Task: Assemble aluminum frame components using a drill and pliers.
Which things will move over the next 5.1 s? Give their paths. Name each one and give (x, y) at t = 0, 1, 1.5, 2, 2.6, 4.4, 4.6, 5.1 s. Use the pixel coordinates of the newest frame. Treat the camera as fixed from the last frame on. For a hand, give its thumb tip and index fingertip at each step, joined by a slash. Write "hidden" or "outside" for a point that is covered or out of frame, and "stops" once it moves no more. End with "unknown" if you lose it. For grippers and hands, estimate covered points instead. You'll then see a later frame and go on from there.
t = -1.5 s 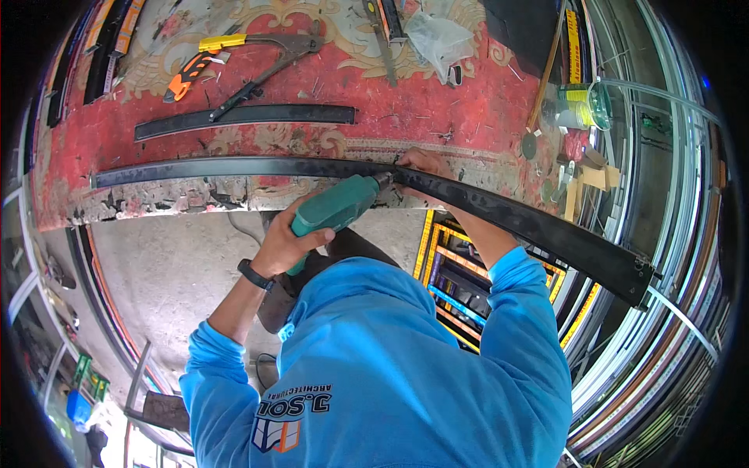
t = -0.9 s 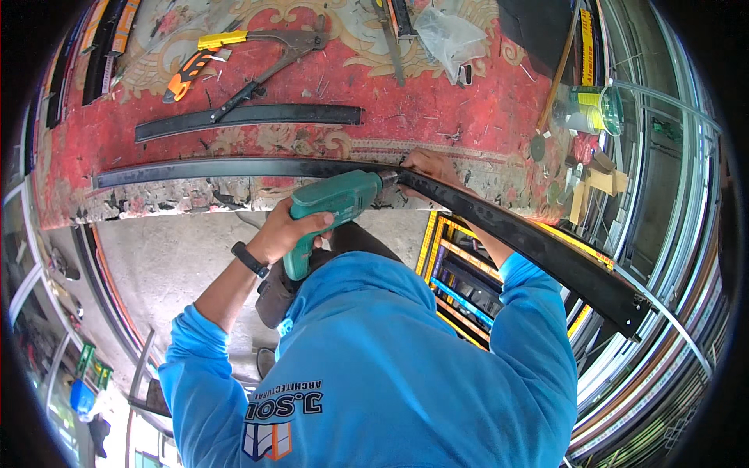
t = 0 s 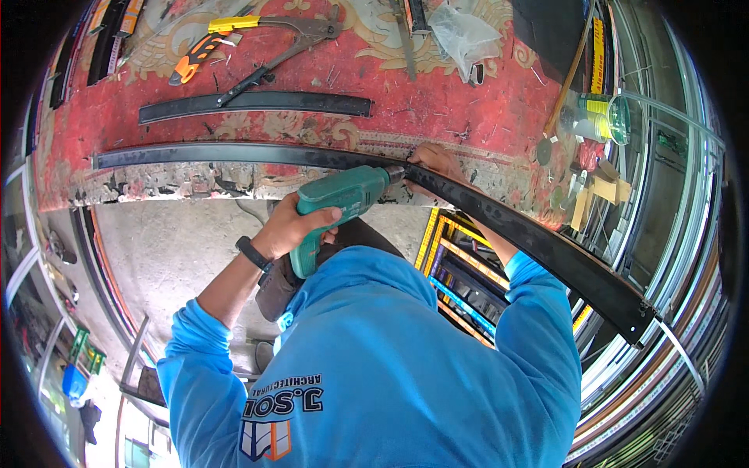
green electric drill: (339, 197) (336, 199) (336, 199) (352, 200) (187, 193) (86, 124) stops
yellow-handled rivet pliers: (296, 35) (296, 35) (296, 35) (296, 35) (296, 35) (278, 7) (319, 102) (385, 156)
long black L-shaped aluminum frame: (392, 165) (370, 173) (368, 177) (393, 179) (351, 172) (433, 196) stops
left hand: (339, 213)/(335, 203) (337, 205)/(336, 199) (338, 204)/(338, 200) (350, 218)/(346, 189) (155, 246)/(196, 190) (257, 71)/(249, 56) (324, 127)/(314, 100) (375, 166)/(366, 156)
right hand: (411, 181)/(416, 165) (411, 181)/(418, 165) (412, 180)/(418, 164) (413, 182)/(420, 165) (416, 182)/(423, 167) (447, 136)/(446, 126) (459, 143)/(461, 135) (434, 77)/(430, 61)

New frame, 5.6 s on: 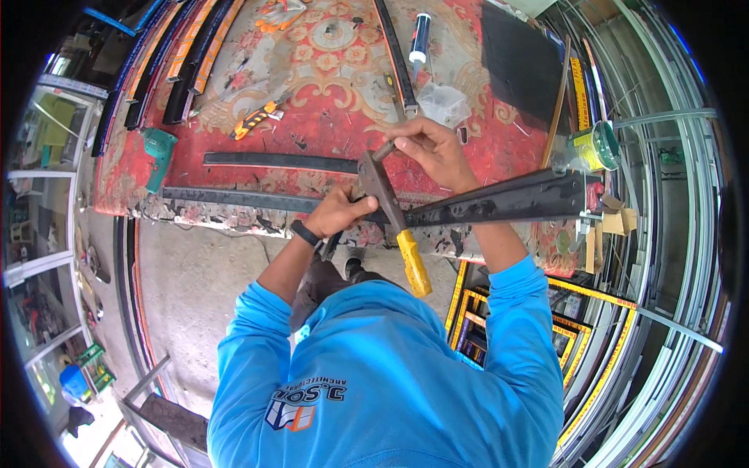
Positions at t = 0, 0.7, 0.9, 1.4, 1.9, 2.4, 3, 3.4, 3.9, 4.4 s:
yellow-handled rivet pliers: (382, 197) (385, 242) (390, 240) stops
left hand: (376, 201)/(373, 204) (393, 238)/(390, 242) (399, 239)/(395, 243) (404, 242)/(395, 245) (424, 249)/(421, 257) (407, 272)/(412, 269) (396, 287)/(400, 284) (419, 275)/(417, 278) (419, 258)/(425, 259) (406, 270)/(414, 266)
right hand: (401, 142)/(396, 126) (416, 231)/(415, 210) (414, 231)/(415, 211) stops

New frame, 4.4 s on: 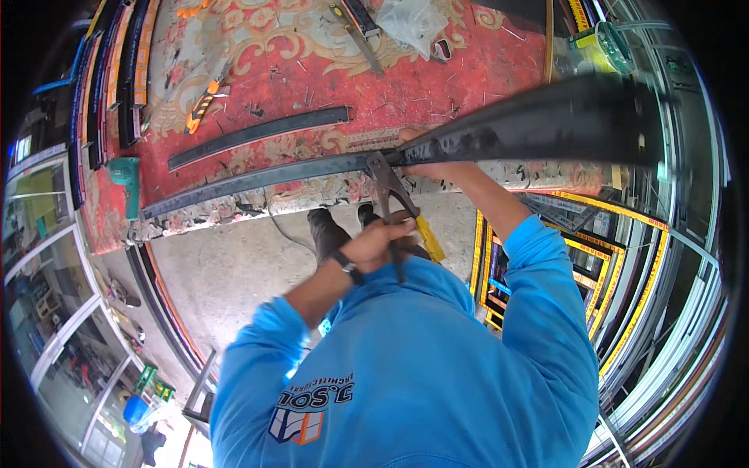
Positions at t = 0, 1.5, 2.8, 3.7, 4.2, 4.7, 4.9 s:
yellow-handled rivet pliers: (390, 191) (389, 187) (123, 243) (217, 86) stops
long black L-shaped aluminum frame: (396, 157) (389, 157) (382, 156) (306, 118) (196, 123) (95, 148) (134, 202)
left hand: (409, 221)/(419, 212) (390, 229)/(398, 228) (125, 258)/(119, 258) (470, 160)/(489, 109) unknown
right hand: (406, 168)/(407, 151) (406, 166)/(406, 150) (399, 154)/(406, 144) (449, 130)/(462, 115) (161, 160)/(185, 80) (235, 143)/(224, 125) (322, 185)/(316, 152)

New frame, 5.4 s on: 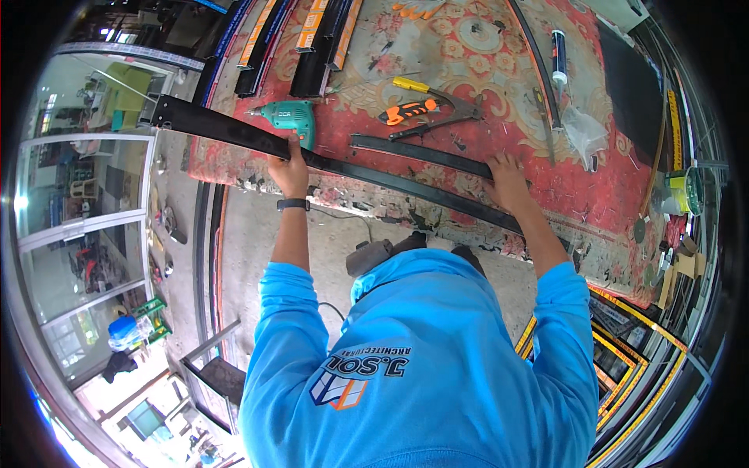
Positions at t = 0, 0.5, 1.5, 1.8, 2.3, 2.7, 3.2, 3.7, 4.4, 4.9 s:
long black L-shaped aluminum frame: (334, 166) (366, 171) (419, 186) (441, 192) (482, 208) (472, 206) (472, 206) (487, 203) (476, 198) (474, 196)
short black aluminum profile: (424, 154) (525, 108) (662, 276) (661, 268) (659, 272) (607, 256) (673, 275) (655, 276) (656, 246) (648, 209)
left hand: (296, 135)/(293, 138) (375, 199)/(361, 186) (502, 245)/(518, 240) (520, 260)/(535, 254) (530, 245)/(554, 233) (587, 235)/(616, 234) (593, 258)/(605, 231) (515, 222)/(522, 217) stops
right hand: (487, 180)/(492, 154) (546, 202)/(562, 179) (627, 249)/(635, 254) (610, 246)/(623, 247) (608, 253)/(605, 251) (624, 277)/(598, 274) (596, 261)/(604, 250) (578, 249)/(588, 235) (574, 239)/(583, 226) (560, 238)/(565, 230)

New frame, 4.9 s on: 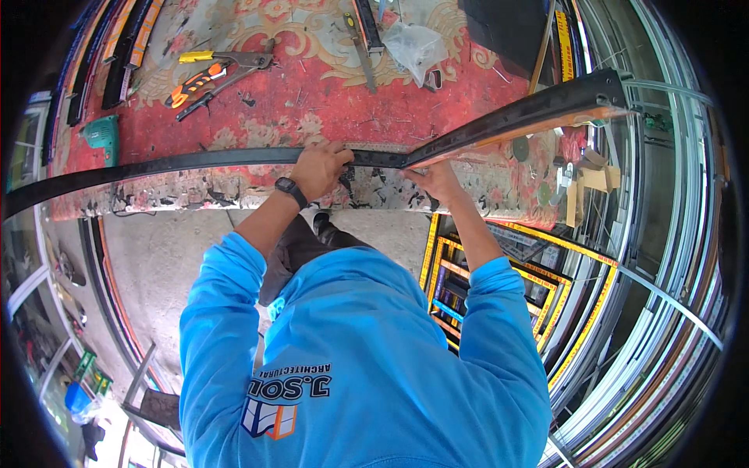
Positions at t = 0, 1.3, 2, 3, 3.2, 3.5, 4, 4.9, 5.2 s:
green electric drill: (102, 135) (102, 135) (96, 138) (86, 280) (135, 244) (265, 156) (250, 134) (233, 161) (234, 165)
long black L-shaped aluminum frame: (211, 159) (145, 191) (158, 175) (174, 149) (190, 143) (206, 136) (174, 156) (193, 171) (193, 174)
short black aluminum profile: (521, 117) (510, 150) (531, 171) (522, 171) (524, 161) (528, 175) (523, 183) (524, 143) (520, 143)
left hand: (340, 170)/(348, 160) (333, 183)/(339, 162) (126, 140)/(104, 142) (100, 333)/(105, 301) (152, 318)/(148, 280) (259, 222)/(266, 188) (251, 189)/(267, 166) (254, 183)/(264, 153) (255, 188)/(264, 157)
right hand: (405, 172)/(409, 162) (406, 168)/(409, 158) (427, 178)/(429, 158) (386, 175)/(395, 156) (389, 172)/(395, 153) (387, 177)/(392, 156) (392, 180)/(398, 170) (408, 169)/(408, 147) (406, 166)/(406, 146)

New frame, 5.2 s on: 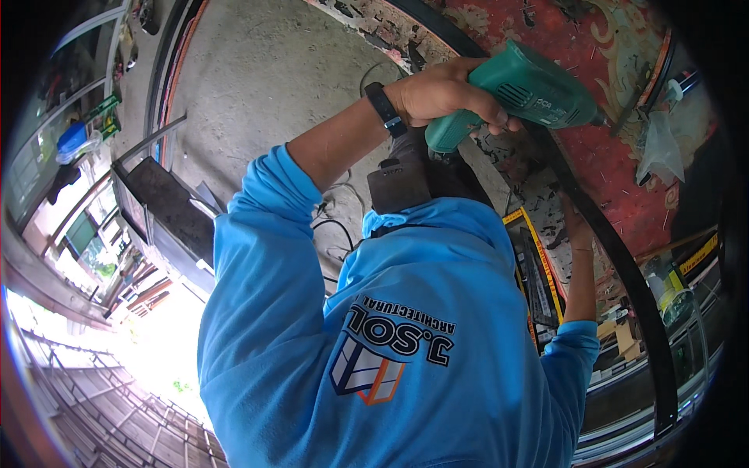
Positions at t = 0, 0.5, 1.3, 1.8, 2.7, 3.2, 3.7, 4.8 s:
green electric drill: (527, 91) (515, 97) (536, 152) (539, 152) (541, 130) (544, 128) (545, 127) (559, 139)
long black L-shaped aluminum frame: (433, 21) outside (420, 30) (420, 28) (416, 28) stops
short black aluminum profile: (634, 287) (637, 309) (614, 315) (614, 318) (606, 329) (607, 327) (605, 329) (590, 332)
left hand: (502, 118)/(524, 95) (488, 124)/(508, 104) (500, 165)/(518, 146) (504, 164)/(519, 149) (548, 121)/(528, 125) (546, 118)/(529, 126) (548, 118)/(529, 126) (560, 129)/(532, 138)
right hand: (562, 195)/(579, 186) (567, 195)/(573, 194) (555, 191)/(565, 195) (555, 188)/(565, 195) (549, 193)/(574, 188) (558, 193)/(573, 187) (557, 193)/(573, 187) (557, 198)/(567, 188)

